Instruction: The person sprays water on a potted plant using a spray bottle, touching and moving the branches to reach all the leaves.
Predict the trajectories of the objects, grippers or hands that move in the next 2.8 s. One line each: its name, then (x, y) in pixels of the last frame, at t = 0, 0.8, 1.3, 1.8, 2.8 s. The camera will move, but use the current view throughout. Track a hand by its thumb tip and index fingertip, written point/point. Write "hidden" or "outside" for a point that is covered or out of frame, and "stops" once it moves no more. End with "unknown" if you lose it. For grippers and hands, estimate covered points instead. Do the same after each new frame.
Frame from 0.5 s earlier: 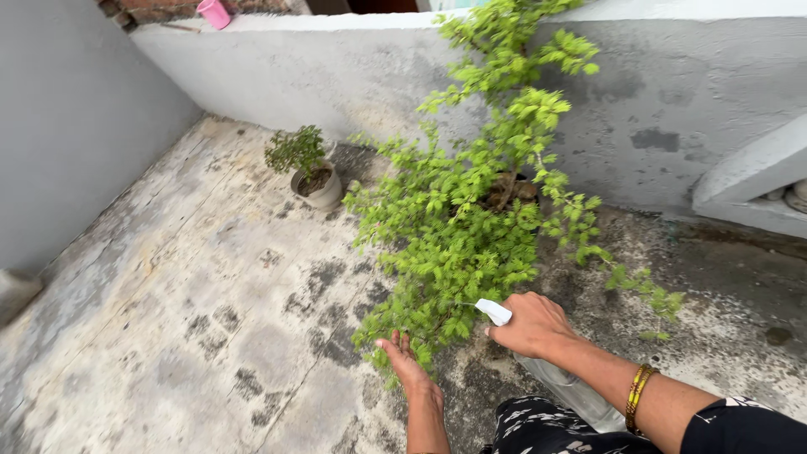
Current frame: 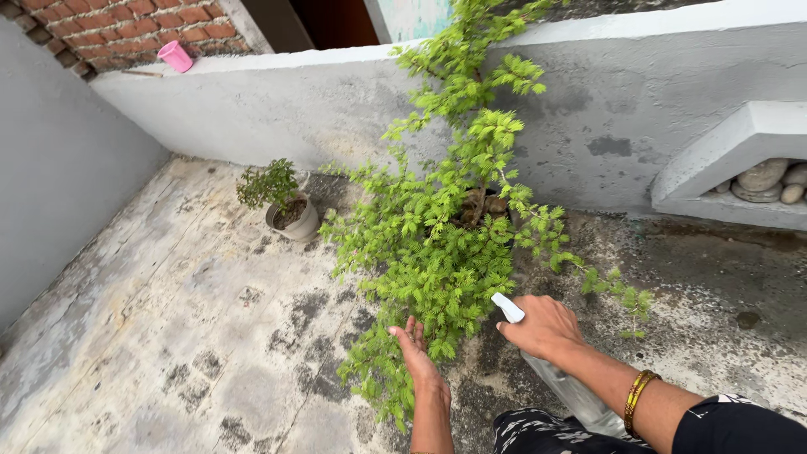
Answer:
clear spray bottle with white nozzle: (559, 376) (572, 349) (543, 329) (512, 311) (509, 326)
left hand: (392, 329)/(409, 316) (425, 295)/(445, 289) (387, 291)/(405, 283) (368, 286)/(389, 276) (365, 315)/(384, 303)
right hand: (506, 333)/(515, 328) (535, 293)/(545, 287) (492, 282)/(508, 288) (467, 273)/(475, 276) (474, 301)/(472, 303)

